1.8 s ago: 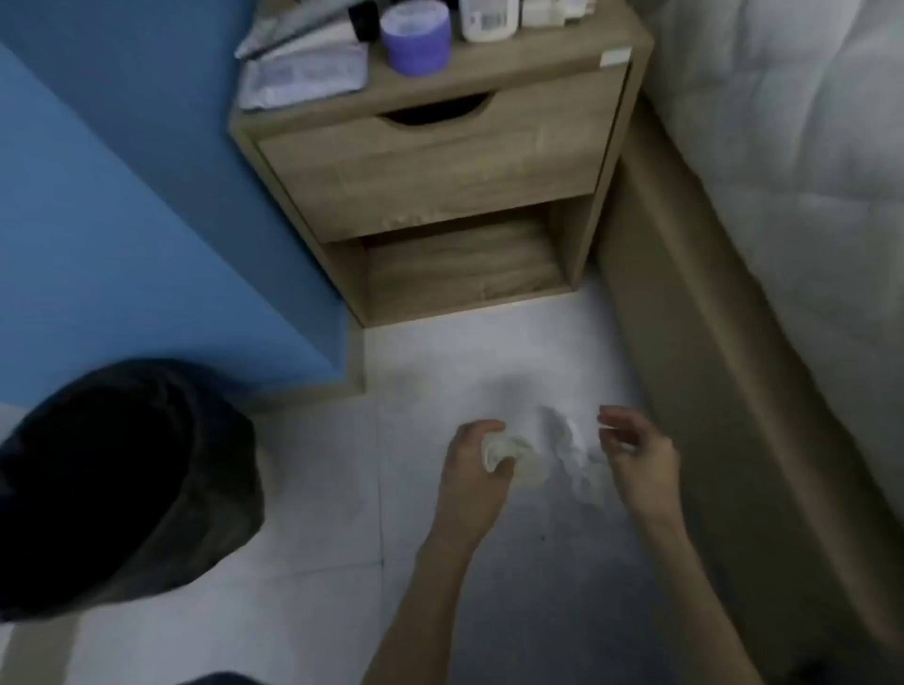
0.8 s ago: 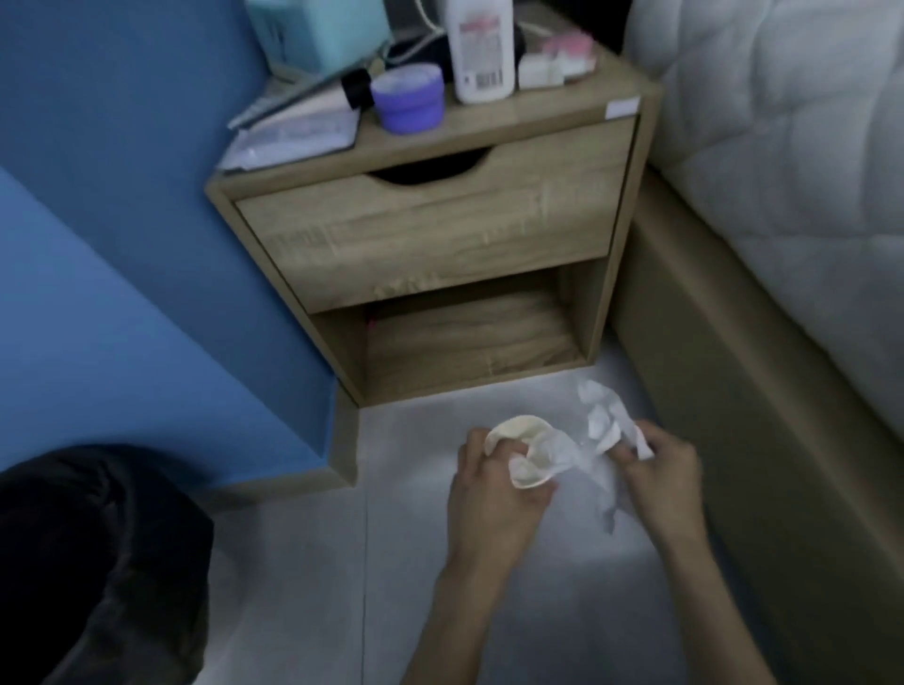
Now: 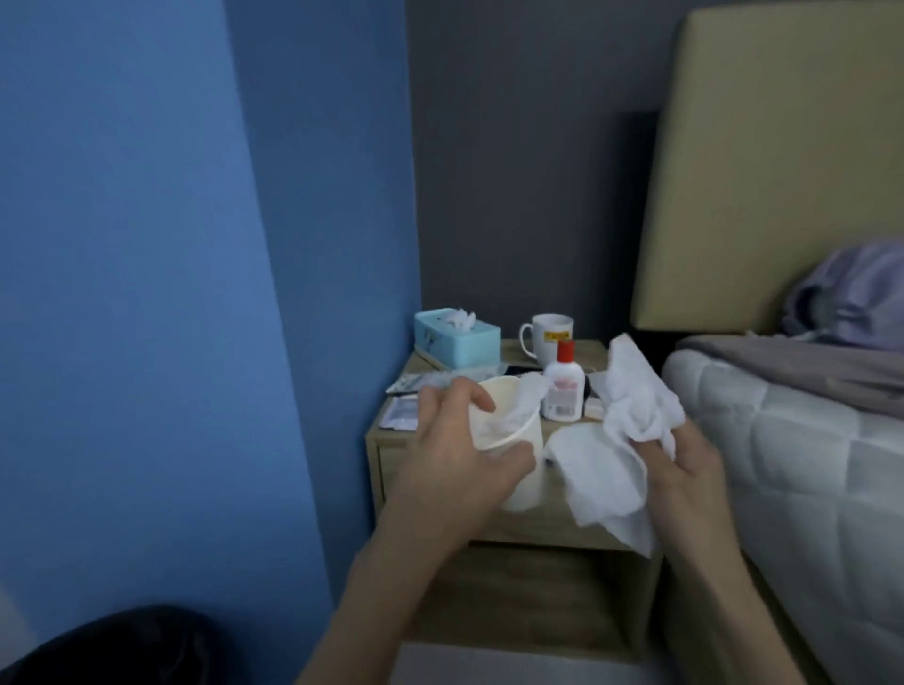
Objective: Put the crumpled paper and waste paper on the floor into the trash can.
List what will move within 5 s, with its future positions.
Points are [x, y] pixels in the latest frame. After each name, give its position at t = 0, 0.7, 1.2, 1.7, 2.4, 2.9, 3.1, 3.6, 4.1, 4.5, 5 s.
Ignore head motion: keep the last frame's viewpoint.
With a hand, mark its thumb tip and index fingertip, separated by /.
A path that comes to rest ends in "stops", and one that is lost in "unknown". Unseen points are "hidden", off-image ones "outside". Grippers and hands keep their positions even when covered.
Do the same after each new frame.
white paper cup with tissue: [511, 435] [565, 400] [561, 400] [569, 395] [558, 393] stops
crumpled white tissue: [619, 441] [626, 417] [609, 411] [602, 416] [602, 414] [598, 419] [598, 413] [601, 404] stops
left hand: [525, 443]/[505, 409] [583, 402]/[544, 382] [579, 392]/[543, 380] [592, 405]/[561, 378] [557, 446]/[563, 405] [552, 445]/[558, 395] [553, 450]/[557, 391] [555, 449]/[560, 383] [557, 451]/[570, 394] [553, 457]/[566, 394] [549, 424]/[550, 368]
right hand: [625, 422]/[614, 413] [641, 407]/[652, 414] [613, 431]/[611, 436] [597, 451]/[604, 409] [593, 455]/[592, 431] [601, 450]/[603, 418] [583, 448]/[590, 441] [563, 448]/[574, 417] [590, 468]/[586, 426] [596, 493]/[595, 433] [649, 426]/[633, 412]

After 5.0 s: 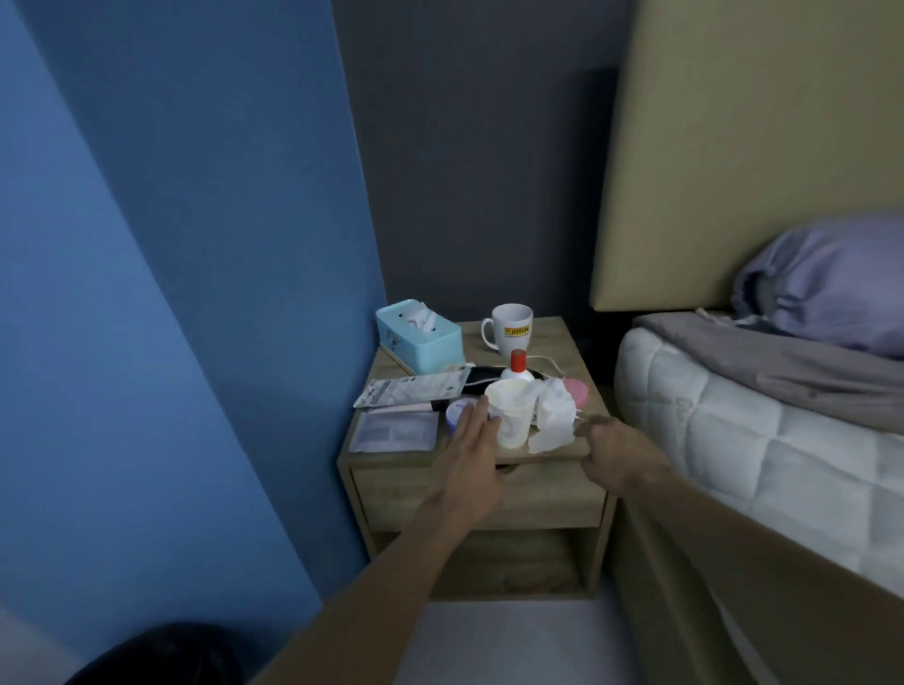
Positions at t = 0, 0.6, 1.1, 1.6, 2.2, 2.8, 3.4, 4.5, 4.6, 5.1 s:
trash can with black liner: [162, 658] [162, 658] [162, 658] [162, 658] [162, 658] outside outside outside outside outside
left hand: [496, 465]/[498, 406] [527, 61]/[532, 26] outside outside/[49, 33] outside outside outside outside outside [525, 399]/[489, 378]
right hand: [588, 454]/[576, 433] [711, 107]/[643, 73] outside outside/[126, 43] [181, 651]/[184, 663] outside outside [552, 684]/outside [546, 662]/[545, 675] [558, 406]/[553, 397]

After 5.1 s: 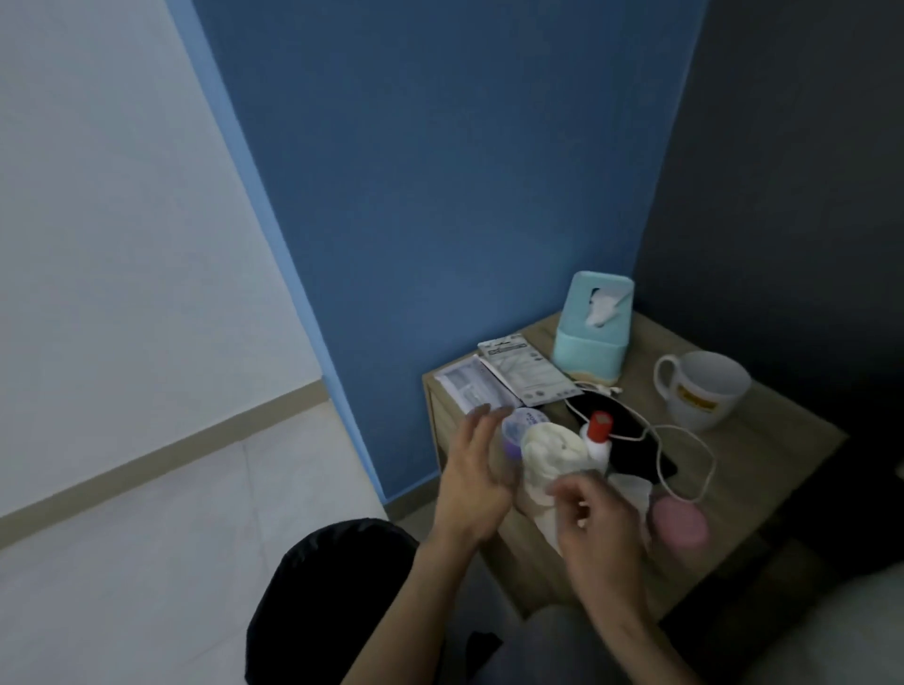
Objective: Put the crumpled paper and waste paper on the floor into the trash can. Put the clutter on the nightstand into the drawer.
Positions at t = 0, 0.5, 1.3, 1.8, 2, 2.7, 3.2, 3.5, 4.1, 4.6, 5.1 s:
white paper cup with tissue: [552, 458] [558, 449] [307, 586] [325, 616] [339, 621] hidden hidden hidden hidden hidden hidden
crumpled white tissue: [621, 501] [592, 518] [389, 552] [374, 609] [382, 619] [385, 610] stops
scissors packaging card: [527, 369] [527, 369] [527, 369] [527, 369] [527, 369] [527, 369] [527, 369] [517, 366] [520, 356] [397, 427] [343, 608]
left hand: [525, 466]/[518, 415] [575, 476]/[559, 448] [322, 586]/[306, 581] [340, 617]/[321, 620] [351, 622]/[330, 622] [350, 553]/[352, 541] [516, 472]/[491, 468] [511, 482]/[508, 476] [518, 478]/[508, 474] [375, 448]/[386, 442] [318, 641]/[318, 624]
right hand: [562, 508]/[554, 494] [604, 511]/[602, 485] [392, 556]/[388, 552] [365, 599]/[373, 610] [368, 609]/[374, 609] [374, 562]/[368, 549] [535, 405]/[527, 388] [521, 376]/[547, 352] [522, 393]/[549, 362] [396, 498]/[410, 424] [389, 599]/[400, 581]

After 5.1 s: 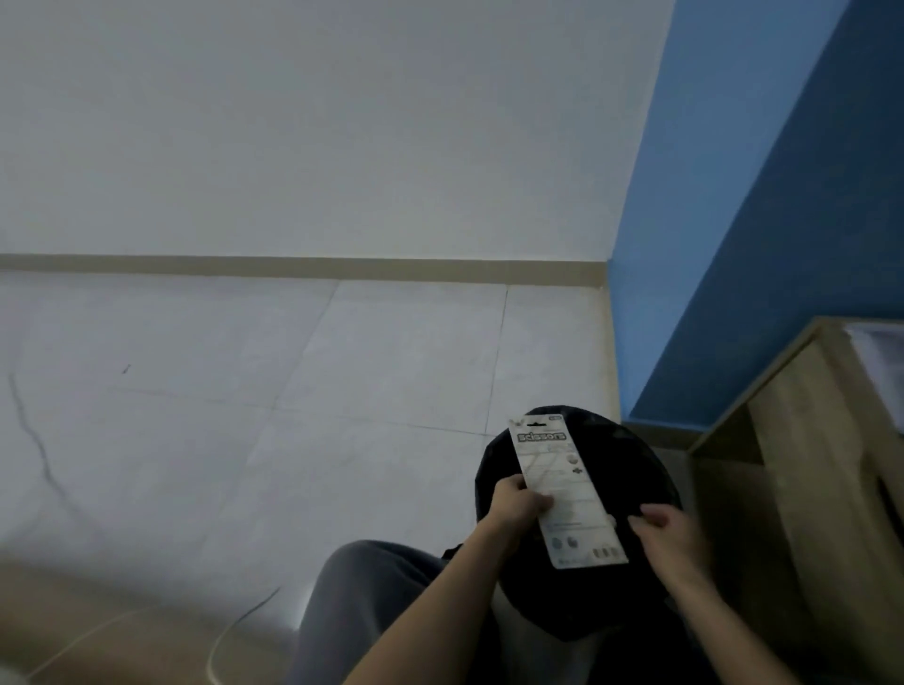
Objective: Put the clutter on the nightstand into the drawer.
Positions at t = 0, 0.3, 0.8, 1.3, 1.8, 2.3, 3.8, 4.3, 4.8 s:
trash can with black liner: [576, 520] [579, 516] [576, 512] [571, 510] [562, 414] [563, 365] [552, 365] stops
scissors packaging card: [565, 490] [559, 523] [557, 517] [551, 369] stops
wooden nightstand drawer: [833, 508] [833, 508] [833, 508] [833, 508] [833, 508] [833, 508] [833, 508] [833, 508] [890, 602]
left hand: [547, 506]/[547, 491] [544, 531]/[540, 525] [560, 526]/[553, 524] [498, 549]/[468, 511] [506, 443]/[499, 429] [516, 399]/[522, 383] outside unknown
right hand: [632, 526]/[644, 517] [664, 580]/[671, 586] [662, 563]/[651, 565] [652, 570]/[648, 564] [640, 431]/[626, 436] [630, 376]/[620, 385] outside unknown

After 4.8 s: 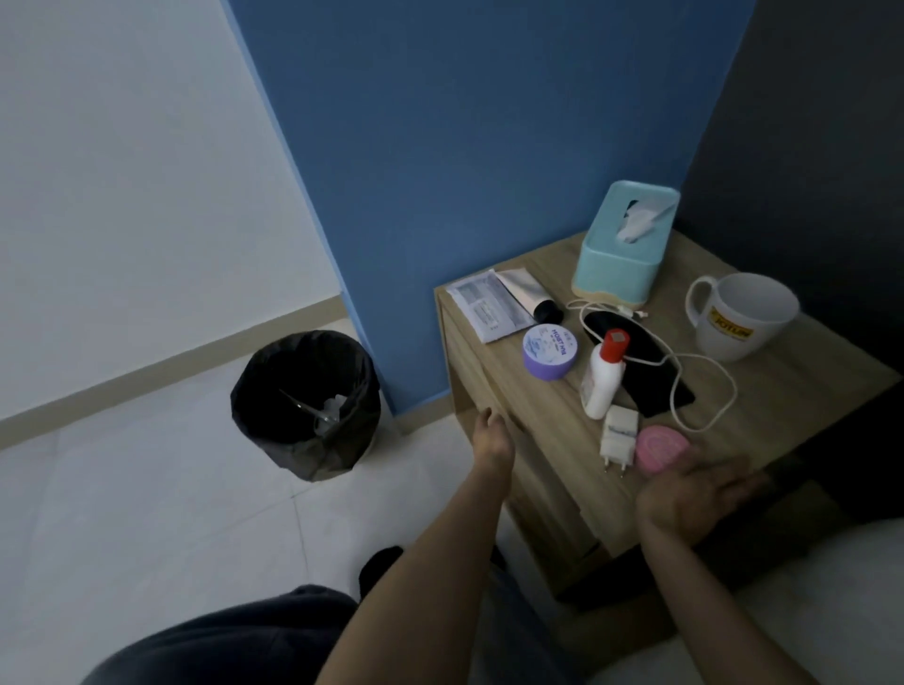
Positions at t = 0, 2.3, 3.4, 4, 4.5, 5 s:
wooden nightstand drawer: [516, 445] [464, 464] [453, 440] stops
white charger plug: [619, 436] [619, 436] [588, 436] [466, 483] hidden hidden
round pink container: [662, 449] [654, 442] [625, 455] [497, 517] hidden hidden
left hand: [497, 418]/[491, 410] [393, 449]/[369, 431] [589, 461]/[572, 421] [466, 493]/[456, 461] [483, 520]/[478, 497] [448, 494]/[448, 485]
right hand: [665, 436]/[699, 438] [670, 435]/[706, 430] [608, 481]/[633, 442] [499, 559]/[496, 508] [492, 529]/[492, 490] [500, 530]/[504, 486]

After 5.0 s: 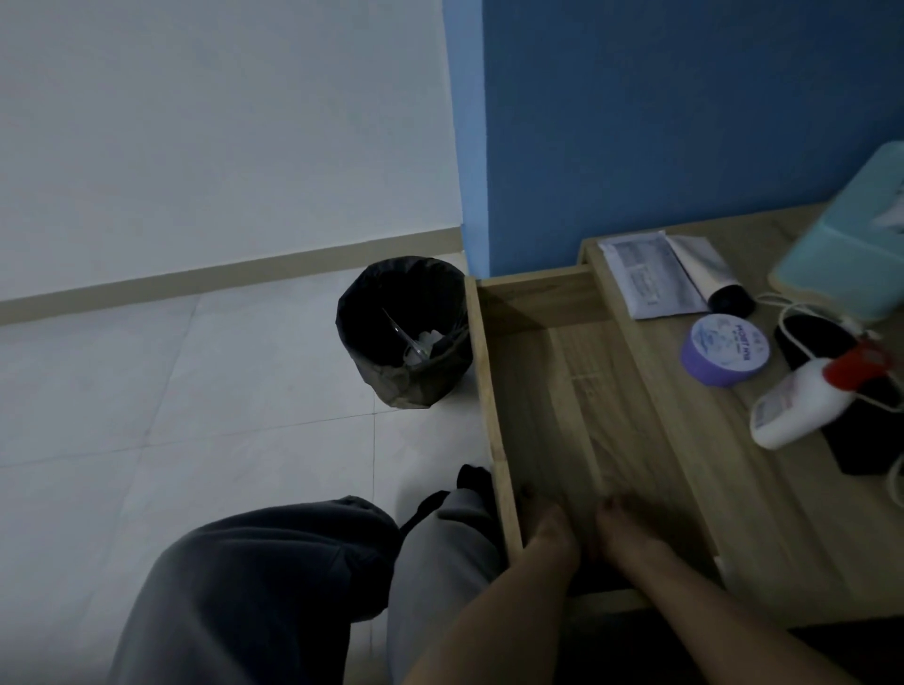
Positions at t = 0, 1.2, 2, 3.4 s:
small purple jar: [725, 349] [737, 346] [551, 414] [558, 455]
white bottle with red cap: [811, 398] [812, 398] [604, 442] [603, 473]
left hand: [549, 477]/[547, 465] [756, 375]/[728, 323] [565, 435]/[539, 380] [606, 377]/[597, 328]
right hand: [585, 527]/[600, 482] [774, 401]/[838, 374] [584, 460]/[608, 436] [627, 420]/[641, 377]

